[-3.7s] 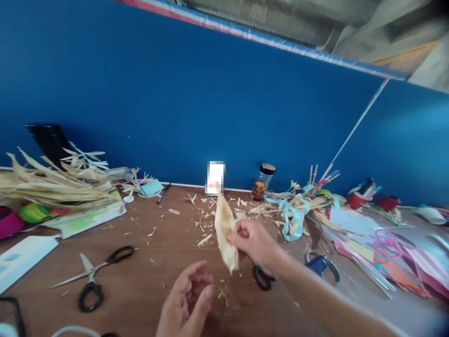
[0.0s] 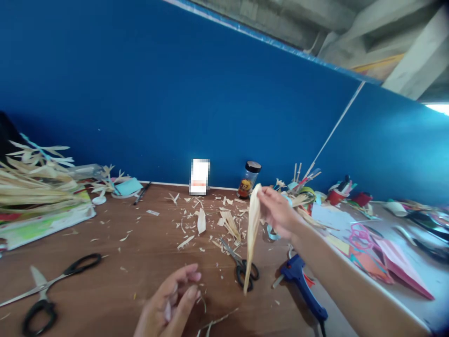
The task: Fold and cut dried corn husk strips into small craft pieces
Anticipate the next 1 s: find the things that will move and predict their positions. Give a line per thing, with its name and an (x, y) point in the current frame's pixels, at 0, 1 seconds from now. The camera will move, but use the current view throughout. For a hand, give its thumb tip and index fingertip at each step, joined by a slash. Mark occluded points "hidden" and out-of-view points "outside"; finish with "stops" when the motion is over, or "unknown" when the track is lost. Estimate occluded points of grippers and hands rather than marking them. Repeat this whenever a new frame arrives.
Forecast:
long narrow corn husk: (253, 232) (187, 326)
left hand: (195, 284)/(197, 267) (186, 288)/(186, 294)
right hand: (257, 194)/(255, 197) (192, 289)/(194, 302)

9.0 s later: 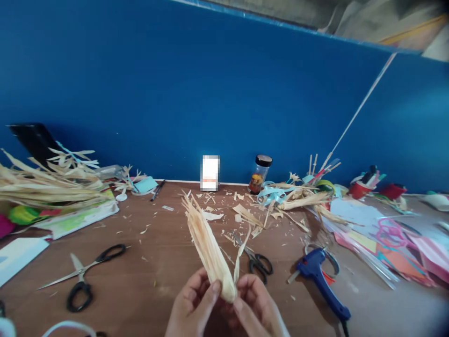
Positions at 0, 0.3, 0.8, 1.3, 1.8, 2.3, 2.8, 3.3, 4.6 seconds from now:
bundle of dried corn husks: (210, 251) (209, 253) (224, 247) (220, 259) (221, 259) (212, 255) (219, 258) stops
left hand: (220, 281)/(220, 268) (217, 283)/(216, 273) (215, 286)/(217, 290) (210, 280)/(208, 279) (209, 277)/(210, 284) (219, 283)/(223, 282) (208, 277)/(220, 276) (218, 286)/(219, 273) (213, 281)/(210, 294)
right hand: (236, 297)/(237, 290) (231, 284)/(230, 271) (228, 284)/(230, 283) (232, 289)/(232, 284) (230, 291)/(227, 284) (227, 285)/(229, 290) (231, 285)/(232, 279) (237, 282)/(237, 274) (227, 310)/(226, 285)

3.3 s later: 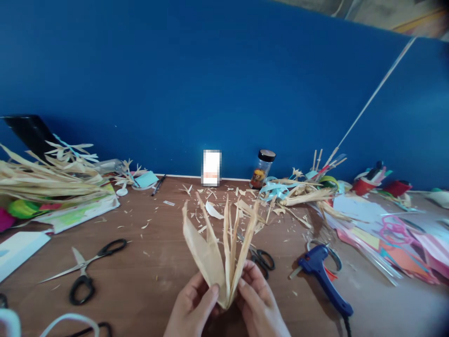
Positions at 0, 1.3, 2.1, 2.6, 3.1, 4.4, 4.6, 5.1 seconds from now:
bundle of dried corn husks: (222, 256) (224, 257) (228, 253) (348, 241) (322, 180) (321, 185) stops
tapered corn husk leaf: hidden (205, 270) hidden hidden (194, 272) (212, 273) (214, 280) (217, 288)
left hand: (220, 282)/(221, 269) (215, 277)/(212, 290) unknown
right hand: (239, 279)/(240, 270) (229, 305)/(229, 281) (238, 275)/(229, 272) (339, 248)/(330, 244) (317, 178)/(328, 176) (224, 275)/(222, 281) (226, 278)/(222, 284) (225, 277)/(223, 285)

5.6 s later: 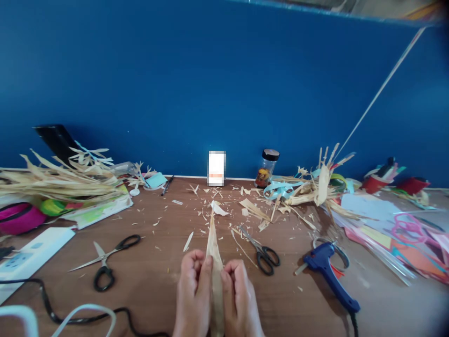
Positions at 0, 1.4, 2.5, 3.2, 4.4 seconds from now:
tapered corn husk leaf: (215, 273) (225, 278) (222, 258) (240, 248) (189, 266)
left hand: (212, 258)/(209, 257) (222, 269)/(218, 274) (218, 265)/(216, 268) (199, 262)/(198, 273) (213, 269)/(212, 275)
right hand: (225, 273)/(222, 279) (222, 262)/(225, 271) (217, 268)/(214, 272) (244, 248)/(241, 264) (233, 276)/(230, 282)

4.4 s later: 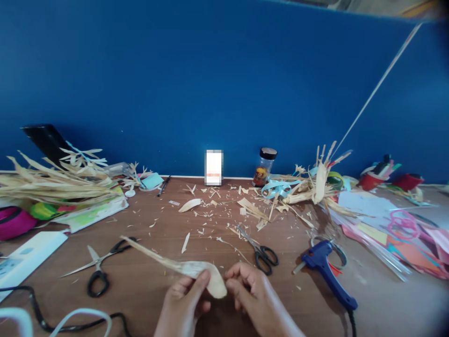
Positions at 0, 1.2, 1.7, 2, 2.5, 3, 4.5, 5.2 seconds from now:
tapered corn husk leaf: (186, 269) (180, 250) (179, 244) (184, 250) (190, 254) (190, 254) (191, 257) (214, 270)
black-handled scissors: (260, 252) (254, 268) (244, 273) (237, 277) (224, 285) (225, 285) (249, 244) (253, 244)
left hand: (210, 270)/(209, 277) (198, 256)/(195, 253) (195, 244)/(191, 246) (200, 246)/(197, 258) (207, 251)/(204, 271) (207, 252)/(203, 273) (209, 258)/(204, 265) (233, 283)/(230, 297)
right hand: (231, 277)/(228, 283) (252, 274)/(249, 255) unknown

